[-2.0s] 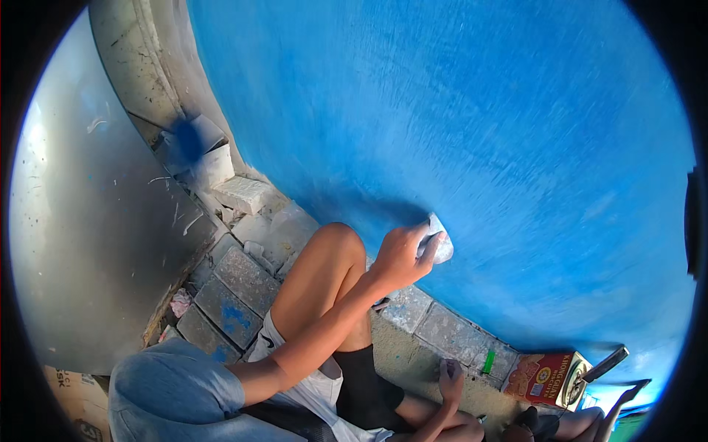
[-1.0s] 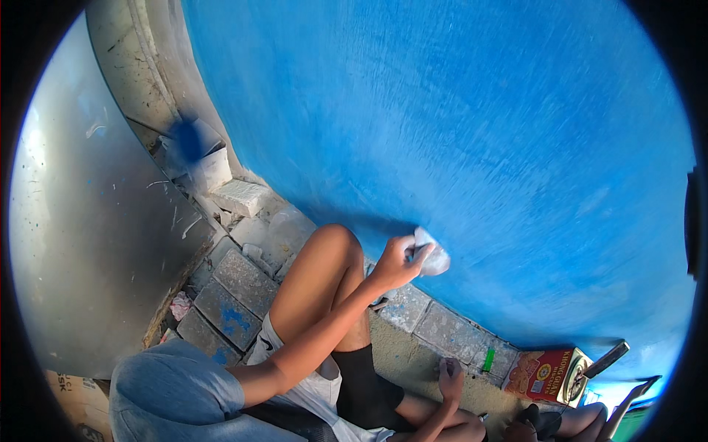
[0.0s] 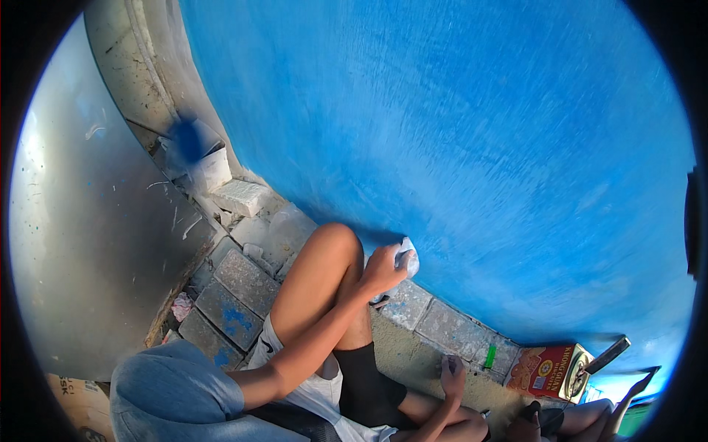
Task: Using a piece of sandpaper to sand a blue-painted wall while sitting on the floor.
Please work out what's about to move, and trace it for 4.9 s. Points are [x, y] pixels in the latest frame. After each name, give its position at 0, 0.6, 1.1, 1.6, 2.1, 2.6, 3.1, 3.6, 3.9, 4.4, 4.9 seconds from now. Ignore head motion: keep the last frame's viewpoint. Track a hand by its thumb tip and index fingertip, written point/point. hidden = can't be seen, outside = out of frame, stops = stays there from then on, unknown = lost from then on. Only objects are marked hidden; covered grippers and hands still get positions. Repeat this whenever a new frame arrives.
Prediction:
piece of pale sandpaper: [409, 257] [419, 244] [417, 237] [419, 231] [420, 229] [417, 230] [406, 238] [405, 252] [430, 245] [432, 266] [424, 268]
left hand: [413, 249]/[406, 253] [418, 232]/[413, 240] [414, 228]/[414, 237] [414, 225]/[412, 233] [414, 224]/[410, 233] [412, 225]/[410, 233] [405, 229]/[403, 236] [413, 235]/[406, 246] [427, 240]/[425, 247] [436, 264]/[427, 262] [428, 261]/[424, 262]

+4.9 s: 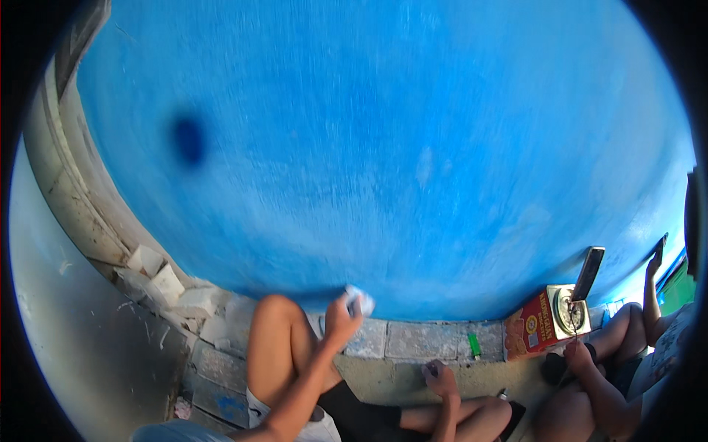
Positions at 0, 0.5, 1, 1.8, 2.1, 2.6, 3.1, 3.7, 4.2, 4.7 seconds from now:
piece of pale sandpaper: [360, 301] [359, 311] [353, 302] [356, 303] [354, 293] [356, 303] [352, 302] [345, 293] [353, 286] [340, 284]
left hand: [360, 294]/[358, 296] [362, 298]/[355, 300] [354, 293]/[353, 294] [356, 296]/[353, 299] [354, 289]/[351, 294] [355, 296]/[353, 299] [350, 294]/[348, 295] [346, 285]/[343, 289] [353, 281]/[350, 291] [336, 278]/[340, 286]
right hand: [423, 368]/[427, 367] [422, 368]/[426, 368] [418, 368]/[423, 367] [435, 365]/[445, 358] [430, 373]/[440, 364] [517, 335]/[526, 328] [387, 356]/[390, 354] [397, 372]/[405, 372] [391, 379]/[399, 376] [397, 377]/[405, 374]

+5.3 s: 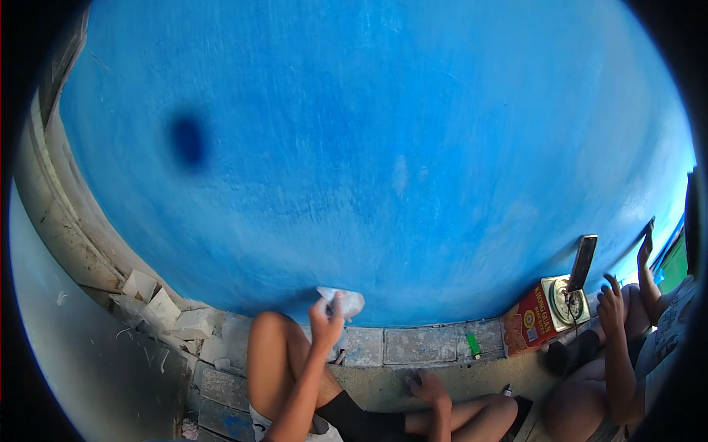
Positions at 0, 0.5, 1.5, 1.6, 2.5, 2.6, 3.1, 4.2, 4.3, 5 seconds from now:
piece of pale sandpaper: [342, 302] [347, 312] [345, 312] [338, 302] [335, 296] [331, 295] [336, 308] [321, 293] [326, 299] [330, 308]
left hand: [340, 297]/[344, 299] [345, 304]/[345, 308] [346, 303]/[343, 308] [338, 295]/[337, 303] [334, 293]/[334, 302] [331, 292]/[333, 301] [337, 300]/[334, 304] [323, 295]/[319, 298] [325, 297]/[322, 301] [330, 304]/[324, 309]

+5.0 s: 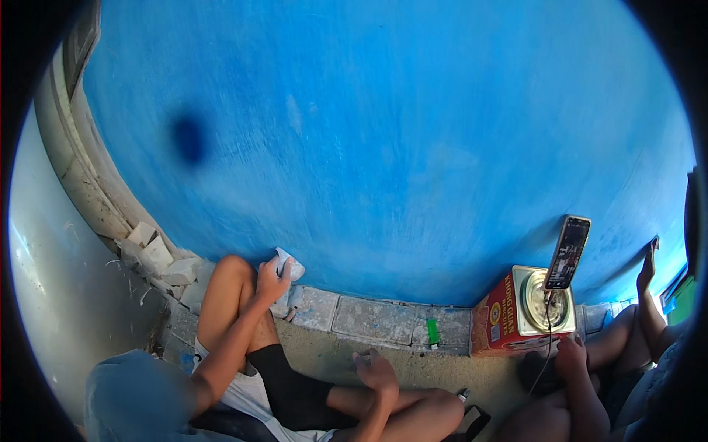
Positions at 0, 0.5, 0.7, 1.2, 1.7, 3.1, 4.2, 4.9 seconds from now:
piece of pale sandpaper: [290, 264] [288, 269] [284, 261] [288, 249] [296, 248] [304, 231] [320, 273] [315, 198]
left hand: [289, 260]/[285, 264] [288, 263]/[283, 268] [283, 254]/[277, 261] [288, 243]/[284, 249] [296, 249]/[295, 253] [302, 232]/[300, 240] [323, 261]/[321, 266] [315, 199]/[316, 209]
right hand: [352, 357]/[365, 355] [360, 357]/[372, 358] [363, 357]/[376, 358] [366, 357]/[379, 359] [371, 357]/[385, 356] [386, 354]/[392, 359] [388, 355]/[395, 357] [384, 350]/[393, 353]

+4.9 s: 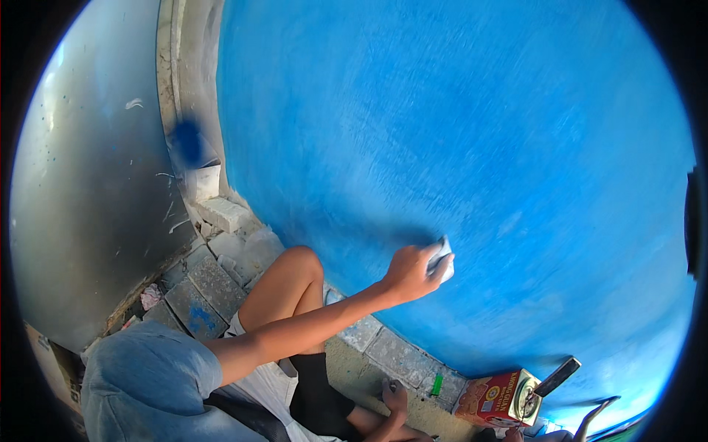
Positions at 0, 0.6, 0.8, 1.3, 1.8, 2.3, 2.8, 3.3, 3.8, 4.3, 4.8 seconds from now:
piece of pale sandpaper: [442, 260] [459, 265] [445, 285] [462, 272] [477, 263] [444, 264] [408, 254] [390, 246] [378, 237] [367, 245] [364, 268]
left hand: [445, 263]/[435, 267] [462, 273]/[456, 271] [451, 287]/[443, 286] [466, 274]/[456, 279] [481, 266]/[472, 269] [442, 278]/[429, 279] [408, 256]/[398, 261] [389, 244]/[387, 246] [375, 228]/[377, 233] [364, 236]/[365, 243] [365, 256]/[366, 262]
right hand: [384, 379]/[387, 384] [383, 378]/[387, 382] [383, 378]/[386, 384] [384, 379]/[387, 382] [383, 379]/[383, 384] [385, 381]/[387, 385] [388, 382]/[389, 388] [391, 387]/[394, 386] [390, 384]/[390, 387] [387, 383]/[386, 388] [487, 394]/[496, 391]

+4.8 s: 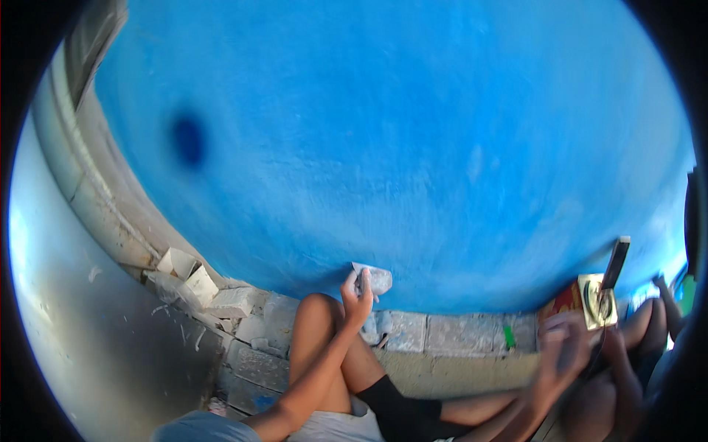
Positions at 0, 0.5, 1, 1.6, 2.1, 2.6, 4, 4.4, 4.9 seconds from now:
piece of pale sandpaper: [374, 280] [369, 279] [370, 279] [366, 277] [361, 252] [367, 278] [355, 289] stops
left hand: [368, 270]/[373, 274] [363, 268]/[369, 272] [364, 268]/[370, 272] [356, 267]/[363, 273] [353, 241]/[359, 248] [357, 268]/[363, 276] [350, 278]/[346, 283] [349, 278]/[346, 283] [346, 279]/[340, 279]

